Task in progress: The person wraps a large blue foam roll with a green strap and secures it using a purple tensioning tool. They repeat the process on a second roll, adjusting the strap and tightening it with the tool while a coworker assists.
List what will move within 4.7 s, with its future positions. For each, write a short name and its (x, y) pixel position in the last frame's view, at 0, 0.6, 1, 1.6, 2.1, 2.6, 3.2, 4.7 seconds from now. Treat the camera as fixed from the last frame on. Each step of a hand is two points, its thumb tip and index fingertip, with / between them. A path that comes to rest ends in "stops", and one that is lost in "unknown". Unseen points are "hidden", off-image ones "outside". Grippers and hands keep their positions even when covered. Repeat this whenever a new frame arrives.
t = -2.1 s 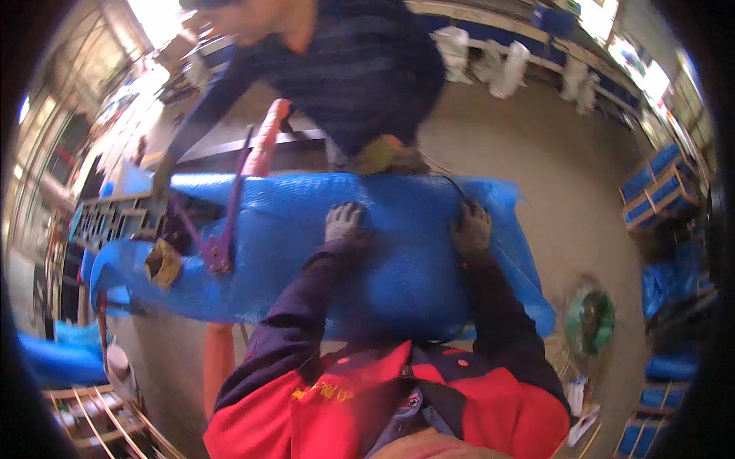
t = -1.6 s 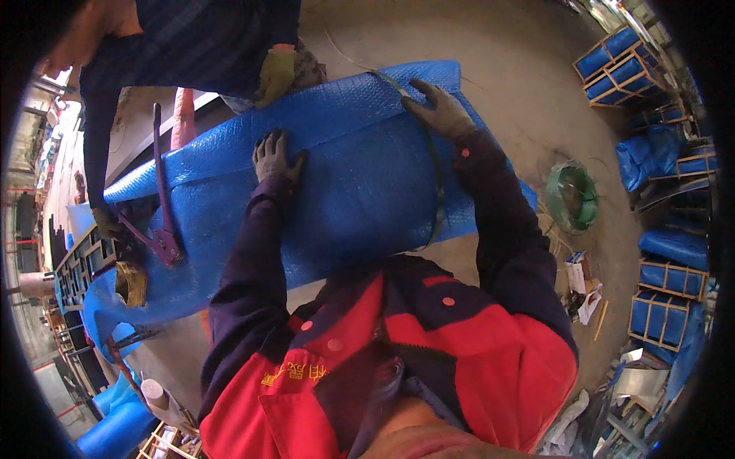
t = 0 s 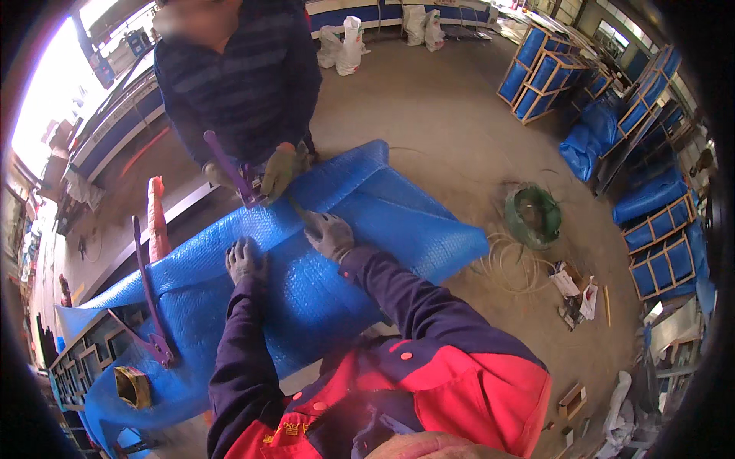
green plastic strap: (308, 219) (307, 218) (313, 221) (316, 218) (324, 217) stops

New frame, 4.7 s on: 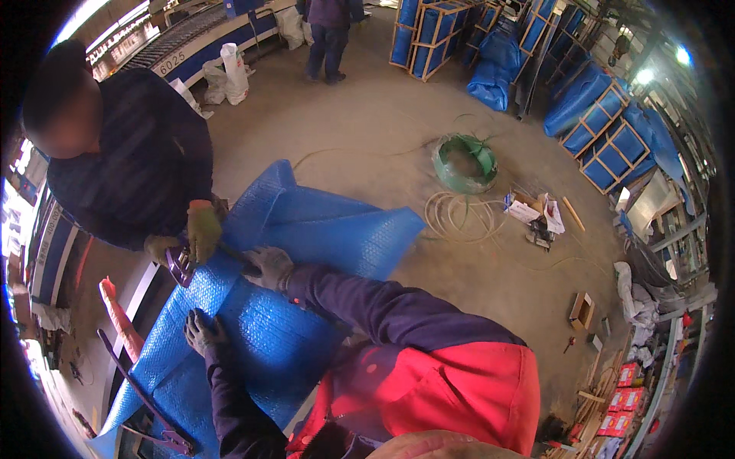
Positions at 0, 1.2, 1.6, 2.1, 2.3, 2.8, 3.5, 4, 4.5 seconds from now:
green plastic strap: (242, 260) (234, 283) (232, 289) (229, 294) (210, 316) (198, 341) stops
left hand: (213, 319)/(194, 310) (221, 314)/(197, 306) (221, 313)/(197, 306) (224, 310)/(202, 305) (223, 308)/(198, 303) (219, 312)/(204, 299) (232, 314)/(208, 300) stops
right hand: (246, 276)/(243, 253) (250, 269)/(245, 251) (246, 273)/(243, 253) (249, 266)/(249, 249) (242, 282)/(235, 262) (220, 326)/(214, 306) stops

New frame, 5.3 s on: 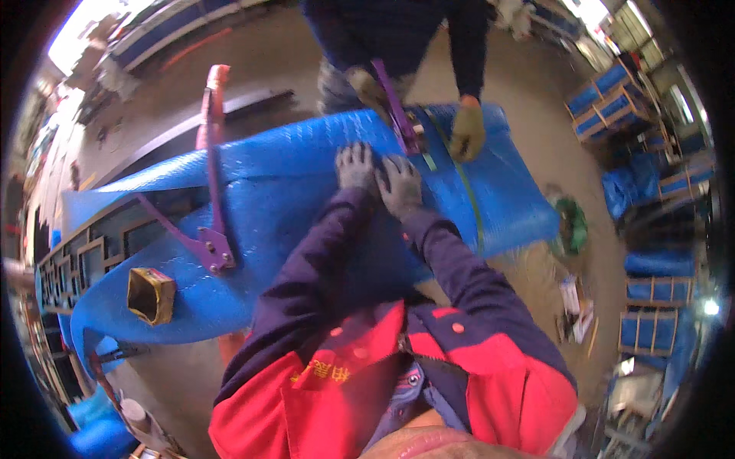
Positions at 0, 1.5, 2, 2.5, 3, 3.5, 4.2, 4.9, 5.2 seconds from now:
green plastic strap: (472, 197) (459, 211) (461, 211) (450, 199) stops
left hand: (373, 170)/(365, 144) (382, 168)/(365, 142) (380, 169)/(363, 143) (379, 168)/(362, 143) (381, 169)/(363, 143) (382, 168)/(364, 143) (382, 169)/(364, 143) (373, 163)/(368, 144) (373, 166)/(373, 163)
right hand: (378, 174)/(385, 157) (451, 271)/(464, 263) (450, 269)/(463, 259) (486, 189)/(504, 179) (478, 173)/(498, 165) (477, 169)/(494, 161) (437, 187)/(453, 172) (369, 177)/(377, 154) (370, 173)/(374, 163)

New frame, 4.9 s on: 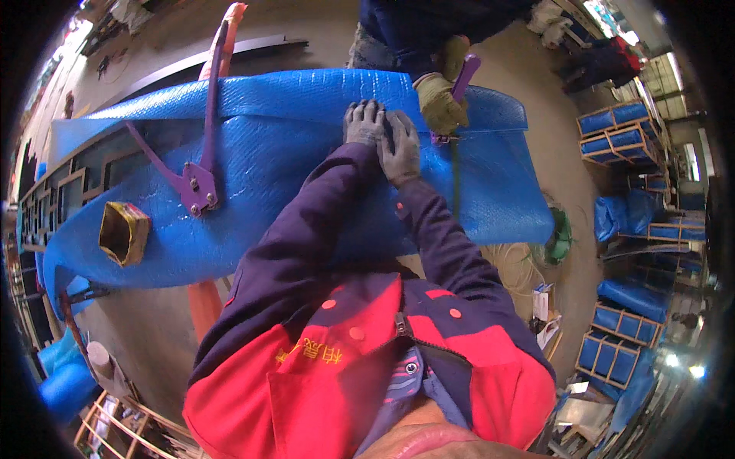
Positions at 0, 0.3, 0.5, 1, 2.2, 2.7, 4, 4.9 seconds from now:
small metal strap seal clip: hidden hidden hidden hidden hidden (358, 141) (369, 114) (434, 162)
left hand: (381, 126)/(380, 106) (382, 128)/(383, 125) (351, 143)/(354, 108) (134, 225)/(127, 215) (219, 188)/(212, 171) (356, 146)/(358, 132) (363, 112)/(357, 106) (430, 162)/(423, 157)
right hand: (378, 138)/(390, 117) (377, 135)/(383, 126) (382, 130)/(393, 115) (382, 130)/(393, 115) (380, 130)/(392, 116) (375, 134)/(390, 118) (451, 188)/(452, 178) (446, 162)/(445, 174)

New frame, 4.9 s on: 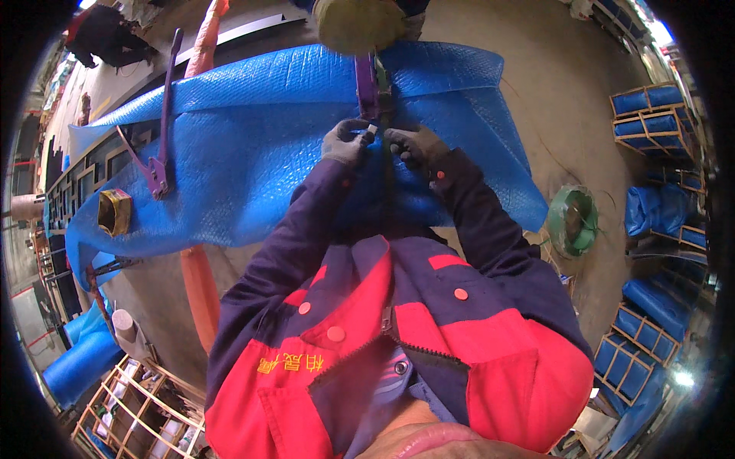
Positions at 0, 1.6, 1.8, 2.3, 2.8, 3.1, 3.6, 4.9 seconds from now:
purple long-handled strap crimper: (155, 174) (155, 174) (155, 174) (166, 167) (191, 181) (226, 206) (245, 211) (402, 189)
green plastic strap: (388, 158) (395, 165) (385, 174) stops
small metal strap seal clip: (371, 131) (386, 138) stops
left hand: (370, 131)/(366, 126) (390, 144)/(371, 136) (247, 162)/(207, 148) (185, 175)/(149, 183) (203, 209)/(183, 197) (212, 226)/(208, 213) (218, 215)/(231, 211) (259, 175)/(287, 187)
right hand: (385, 130)/(387, 144) (418, 145)/(411, 143) (410, 149)/(403, 145) (180, 160)/(193, 153) (190, 167)/(205, 151) (224, 188)/(237, 179) (230, 199)/(241, 189) (569, 187)/(546, 160)

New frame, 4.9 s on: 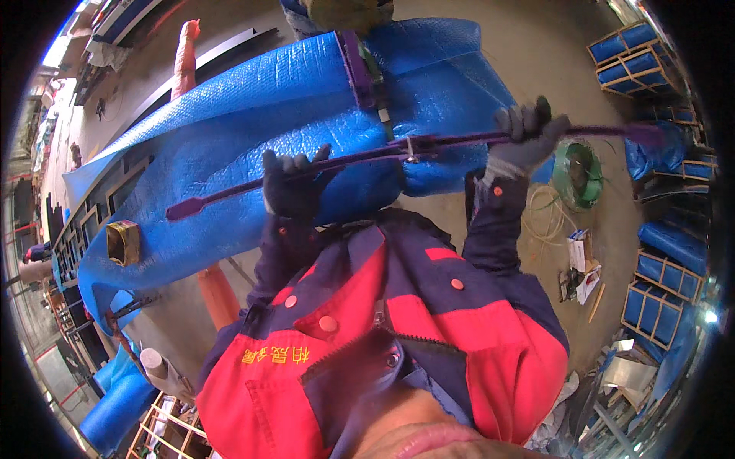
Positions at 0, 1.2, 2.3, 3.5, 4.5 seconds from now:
purple long-handled strap crimper: (413, 147) (378, 102) (380, 103) (392, 86) (470, 22)
left hand: (268, 162)/(298, 168) (256, 121)/(277, 136) (263, 117)/(282, 125) (149, 154)/(140, 132) unknown
right hand: (568, 121)/(540, 101) (511, 60)/(481, 53) (503, 55)/(479, 58) (603, 73)/(579, 46) unknown

